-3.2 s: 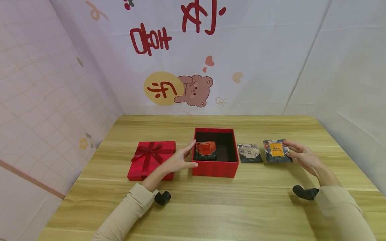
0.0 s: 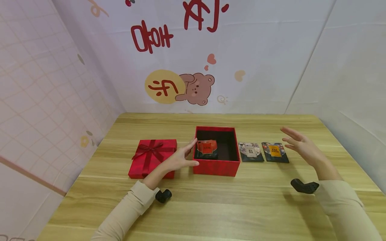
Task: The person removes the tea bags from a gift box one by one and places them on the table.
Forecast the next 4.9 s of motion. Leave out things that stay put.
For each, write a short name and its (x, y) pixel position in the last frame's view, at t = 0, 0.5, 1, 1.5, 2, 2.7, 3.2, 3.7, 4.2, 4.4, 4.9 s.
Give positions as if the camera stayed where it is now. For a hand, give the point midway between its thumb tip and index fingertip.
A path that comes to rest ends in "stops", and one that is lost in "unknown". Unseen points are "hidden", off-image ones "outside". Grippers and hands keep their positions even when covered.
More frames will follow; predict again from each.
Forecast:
right hand: (285, 132) (255, 126) (230, 128) (217, 133) (212, 139) (213, 148) (211, 147) (211, 146) (210, 144) (209, 144) (205, 146)

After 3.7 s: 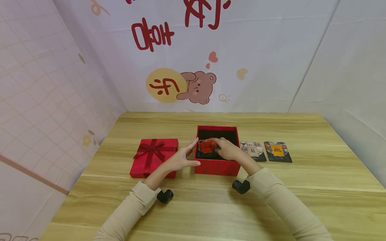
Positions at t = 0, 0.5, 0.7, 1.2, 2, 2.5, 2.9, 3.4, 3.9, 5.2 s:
red-orange tea bag: (207, 149) (207, 148) (206, 147) (205, 145) (207, 143) (210, 141) (218, 135) (227, 138) (242, 140) (281, 144)
right hand: (212, 146) (211, 144) (211, 143) (206, 145) (210, 142) (215, 140) (224, 133) (233, 137) (249, 139) (290, 143)

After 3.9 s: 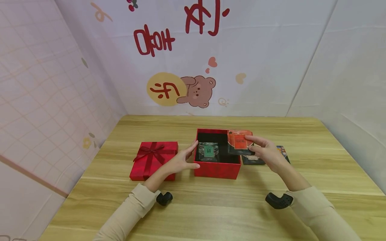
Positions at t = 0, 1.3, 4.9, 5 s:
red-orange tea bag: (241, 143) (279, 146) (303, 156) (303, 156)
right hand: (248, 141) (288, 146) (313, 145) (310, 142)

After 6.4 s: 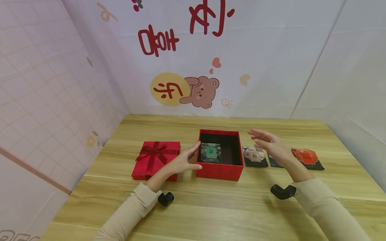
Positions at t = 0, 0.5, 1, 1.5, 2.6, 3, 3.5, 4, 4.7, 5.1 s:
right hand: (253, 135) (245, 133) (233, 135) (220, 140) (218, 150) (218, 154) (215, 152) (213, 147) (208, 150) (209, 148)

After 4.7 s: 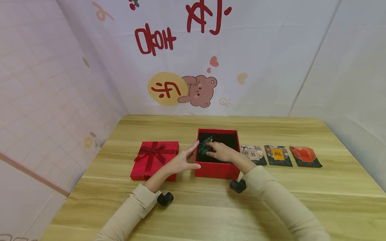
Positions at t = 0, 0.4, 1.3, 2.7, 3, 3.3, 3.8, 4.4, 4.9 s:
green-label tea bag: (205, 147) (205, 147) (206, 146) (229, 138) (240, 139) (254, 142) (270, 153) (261, 179) (259, 181)
right hand: (206, 149) (207, 148) (209, 145) (236, 138) (247, 139) (262, 142) (278, 153) (268, 178) (264, 181)

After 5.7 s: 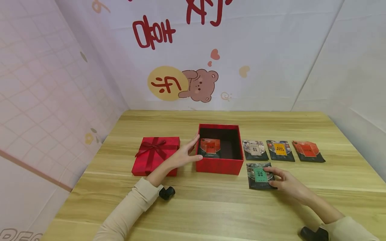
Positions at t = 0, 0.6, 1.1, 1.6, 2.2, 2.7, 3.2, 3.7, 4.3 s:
right hand: (267, 177) (267, 177) (268, 176) (271, 176) (274, 171) (264, 150) (234, 138) (217, 136) (213, 138)

